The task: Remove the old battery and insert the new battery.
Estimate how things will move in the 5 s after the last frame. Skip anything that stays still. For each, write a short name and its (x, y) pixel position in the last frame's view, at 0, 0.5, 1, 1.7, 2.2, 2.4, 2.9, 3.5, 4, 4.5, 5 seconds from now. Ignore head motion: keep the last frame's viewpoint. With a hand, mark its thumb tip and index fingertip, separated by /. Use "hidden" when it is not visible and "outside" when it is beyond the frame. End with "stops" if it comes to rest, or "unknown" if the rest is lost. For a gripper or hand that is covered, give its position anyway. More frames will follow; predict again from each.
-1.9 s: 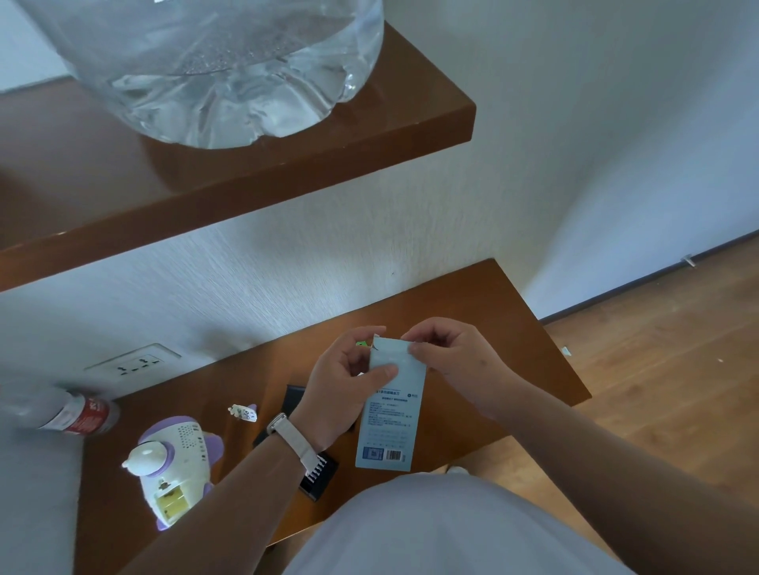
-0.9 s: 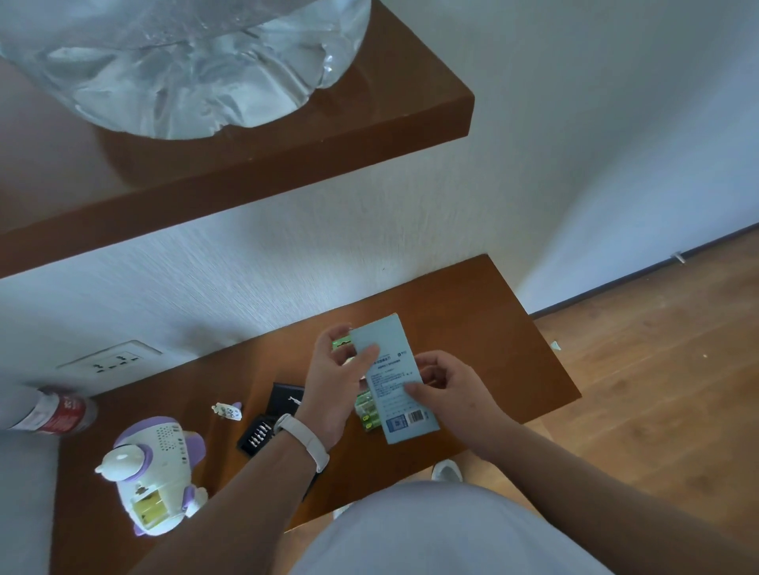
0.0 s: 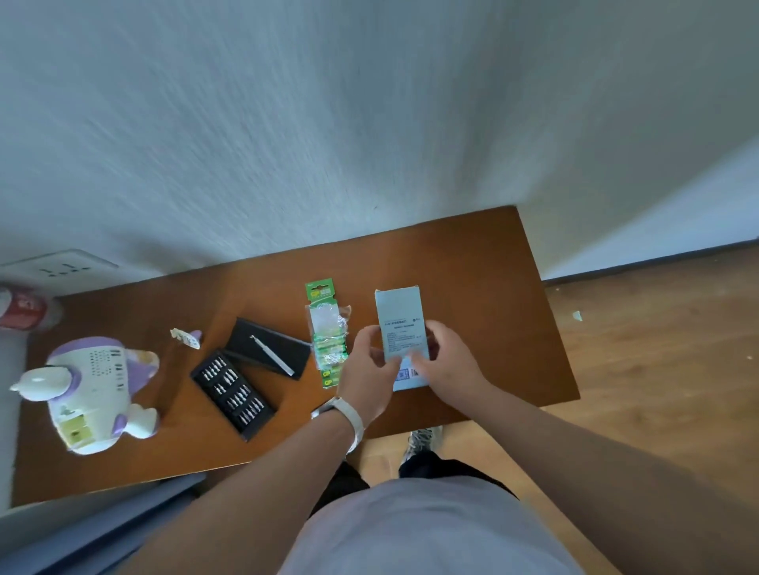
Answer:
pair of green and gold batteries: hidden hidden hidden (331, 341) (333, 343) (335, 343) (351, 341) (341, 330) (237, 346) (61, 405) (20, 424)
left hand: (396, 350)/(381, 323) (395, 343)/(388, 322) (343, 359)/(336, 351) (348, 361)/(321, 354) (344, 360)/(318, 356) (345, 359)/(318, 354) (348, 366)/(321, 353) (337, 342)/(333, 333) (235, 344)/(240, 339) (84, 402)/(82, 394) (35, 430)/(22, 421)
right hand: (408, 349)/(412, 324) (405, 351)/(412, 324) (390, 350)/(392, 330) (342, 339)/(340, 334) (336, 345)/(340, 340) (334, 344)/(340, 345) (356, 344)/(358, 342) (343, 338)/(348, 338) (241, 357)/(246, 354) (81, 414)/(63, 424) (41, 439)/(37, 432)

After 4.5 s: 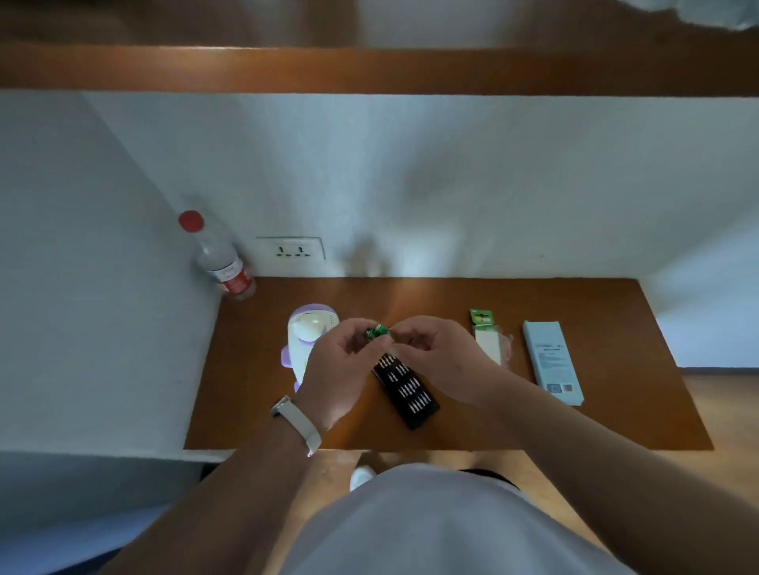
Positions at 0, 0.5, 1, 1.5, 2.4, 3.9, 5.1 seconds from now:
pair of green and gold batteries: (378, 333) (314, 348) (311, 355) (313, 364) stops
left hand: (383, 337)/(385, 331) (318, 358)/(314, 347) (314, 366)/(308, 353) (306, 369)/(304, 355) (312, 374)/(309, 360) (461, 395)/(459, 374) (501, 401)/(491, 369)
right hand: (389, 344)/(384, 346) (323, 365)/(321, 359) (319, 366)/(319, 359) (323, 374)/(325, 368) (322, 376)/(321, 366) (508, 394)/(504, 383) (503, 366)/(497, 362)

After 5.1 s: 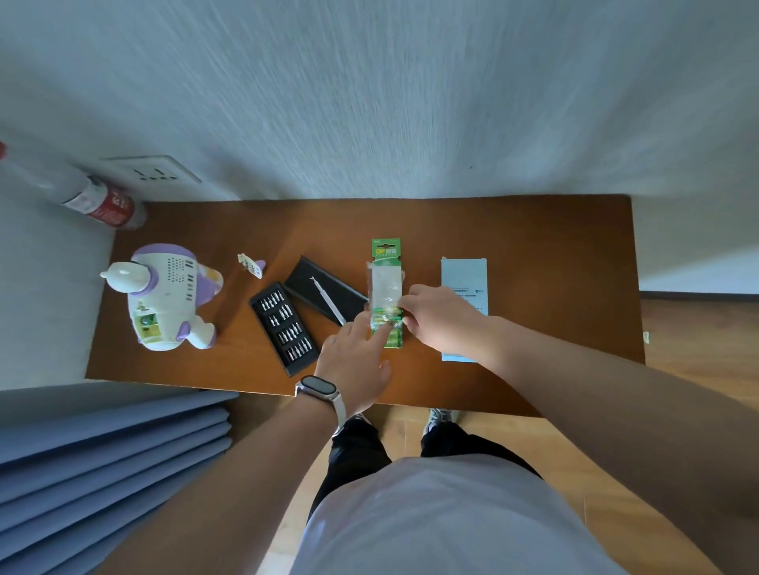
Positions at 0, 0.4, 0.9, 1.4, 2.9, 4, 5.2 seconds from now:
pair of green and gold batteries: (387, 318) (387, 318) (392, 308) (404, 303) (159, 326) (108, 333) (113, 323)
green battery blister pack: (387, 289) (388, 285) (389, 285) (388, 287) (369, 297) stops
left hand: (387, 355)/(387, 316) (385, 355)/(388, 315) (385, 354)/(384, 313) (387, 353)/(382, 314) (172, 332)/(168, 323) (122, 338)/(112, 325) (121, 331)/(120, 316)
right hand: (400, 314)/(401, 307) (397, 312)/(397, 299) (398, 311)/(399, 310) (410, 303)/(422, 309) (160, 329)/(164, 324) (132, 339)/(132, 353) (117, 334)/(128, 320)

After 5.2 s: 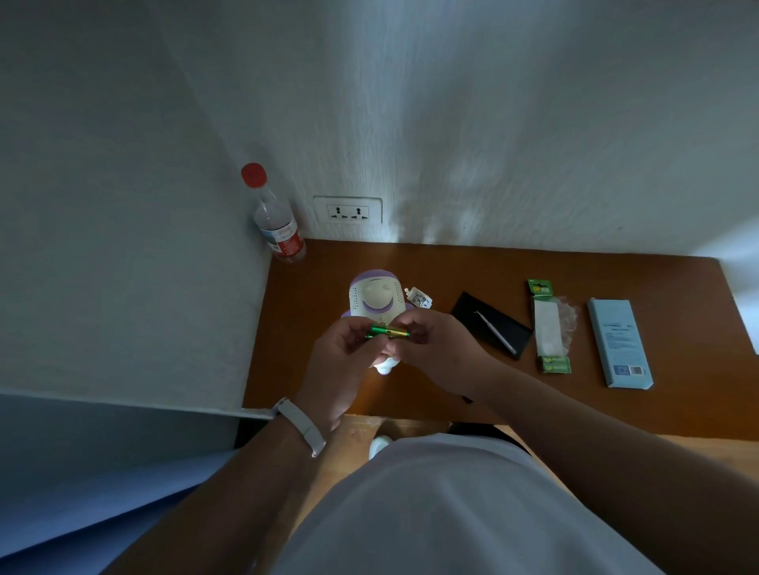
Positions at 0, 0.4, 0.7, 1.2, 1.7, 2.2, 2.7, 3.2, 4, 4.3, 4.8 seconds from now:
pair of green and gold batteries: hidden hidden hidden hidden hidden hidden hidden hidden (383, 338) (387, 337) (377, 321)
pair of green and gold batteries: (389, 332) (389, 331) (389, 330) (387, 329) (381, 335) (387, 337) (388, 348) (387, 348) (384, 347) (388, 346) (379, 331)
left hand: (385, 341)/(382, 327) (387, 339)/(383, 316) (370, 334)/(371, 322) (378, 341)/(377, 330) (382, 342)/(380, 331) (387, 342)/(393, 325) (382, 354)/(382, 335) (383, 353)/(380, 336) (375, 327)/(358, 308) (387, 324)/(366, 308) (374, 306)/(353, 291)
right hand: (386, 343)/(386, 332) (394, 338)/(388, 334) (401, 335)/(388, 330) (399, 336)/(405, 328) (392, 344)/(392, 340) (396, 344)/(396, 338) (392, 354)/(393, 345) (394, 354)/(391, 342) (393, 340)/(399, 302) (399, 338)/(403, 301) (411, 306)/(410, 299)

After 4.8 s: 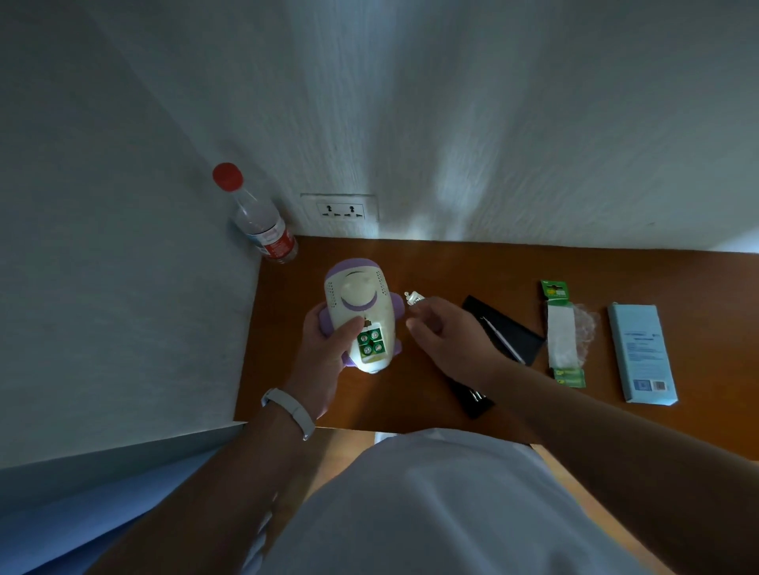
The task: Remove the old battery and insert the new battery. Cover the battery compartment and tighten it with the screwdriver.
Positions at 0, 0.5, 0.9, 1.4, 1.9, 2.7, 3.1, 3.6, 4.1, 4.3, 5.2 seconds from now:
white and purple toy: (361, 314) (339, 319) (343, 321) (346, 312) (347, 312) (359, 317) (360, 309) (362, 300) (371, 314) (373, 317) (394, 290)
white and purple battery cover: (415, 299) (413, 300) (409, 302) (410, 300) (425, 307) (399, 358) (382, 353) (385, 350) (399, 359) (400, 367) (420, 341)
pair of green and gold batteries: (370, 337) (350, 339) (355, 342) (359, 332) (363, 330) (372, 340) hidden hidden hidden hidden hidden
pair of green and gold batteries: (372, 349) (354, 352) (358, 354) (362, 344) (366, 345) (374, 356) hidden hidden hidden hidden hidden
left hand: (366, 325)/(346, 302) (342, 333)/(327, 311) (351, 334)/(330, 312) (352, 321)/(334, 297) (349, 326)/(335, 289) (366, 327)/(339, 288) (367, 308)/(352, 284) (364, 307)/(344, 271) (378, 328)/(352, 283) (391, 332)/(352, 288) (417, 328)/(369, 239)
right hand: (408, 321)/(407, 313) (405, 309)/(410, 291) (403, 309)/(405, 299) (400, 299)/(402, 288) (426, 291)/(407, 298) (398, 345)/(394, 323) (381, 335)/(372, 324) (388, 334)/(378, 319) (398, 340)/(402, 332) (399, 347)/(407, 335) (420, 329)/(424, 241)

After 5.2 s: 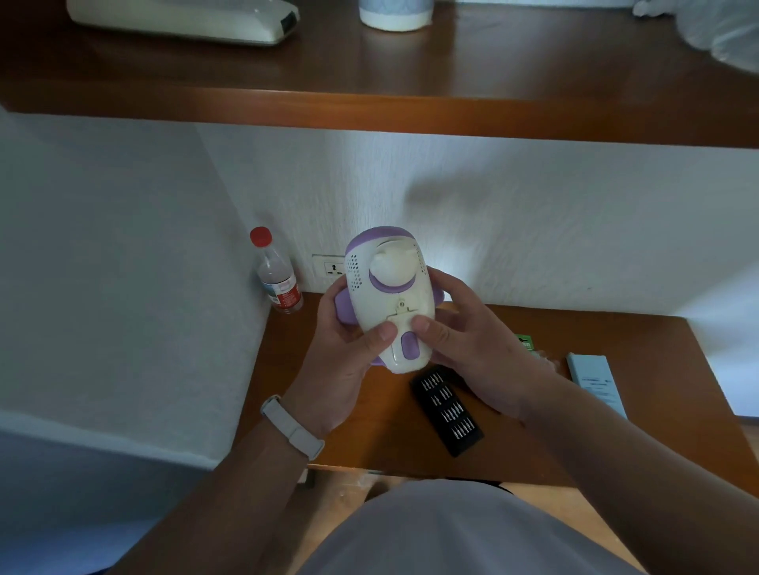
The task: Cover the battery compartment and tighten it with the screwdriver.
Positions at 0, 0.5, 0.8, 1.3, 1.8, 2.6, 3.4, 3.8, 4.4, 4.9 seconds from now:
white and purple toy: (390, 299) (390, 294) (394, 301) (387, 308) (387, 307) (376, 300) (371, 302) (366, 301) (367, 314) (371, 359)
white and purple battery cover: (408, 338) (405, 331) (408, 336) (397, 343) (402, 340) (398, 335) (390, 337) (386, 338) (383, 348) (384, 383)
left hand: (406, 322)/(371, 274) (401, 317)/(371, 271) (405, 323)/(377, 283) (395, 332)/(372, 292) (397, 330)/(371, 296) (390, 329)/(356, 295) (381, 334)/(353, 291) (375, 331)/(347, 289) (375, 338)/(351, 300) (375, 371)/(360, 345)
right hand: (408, 319)/(411, 271) (404, 315)/(411, 270) (408, 320)/(414, 281) (400, 327)/(409, 289) (400, 323)/(403, 291) (393, 319)/(391, 285) (382, 321)/(390, 282) (380, 323)/(386, 281) (378, 330)/(386, 300) (379, 366)/(385, 344)

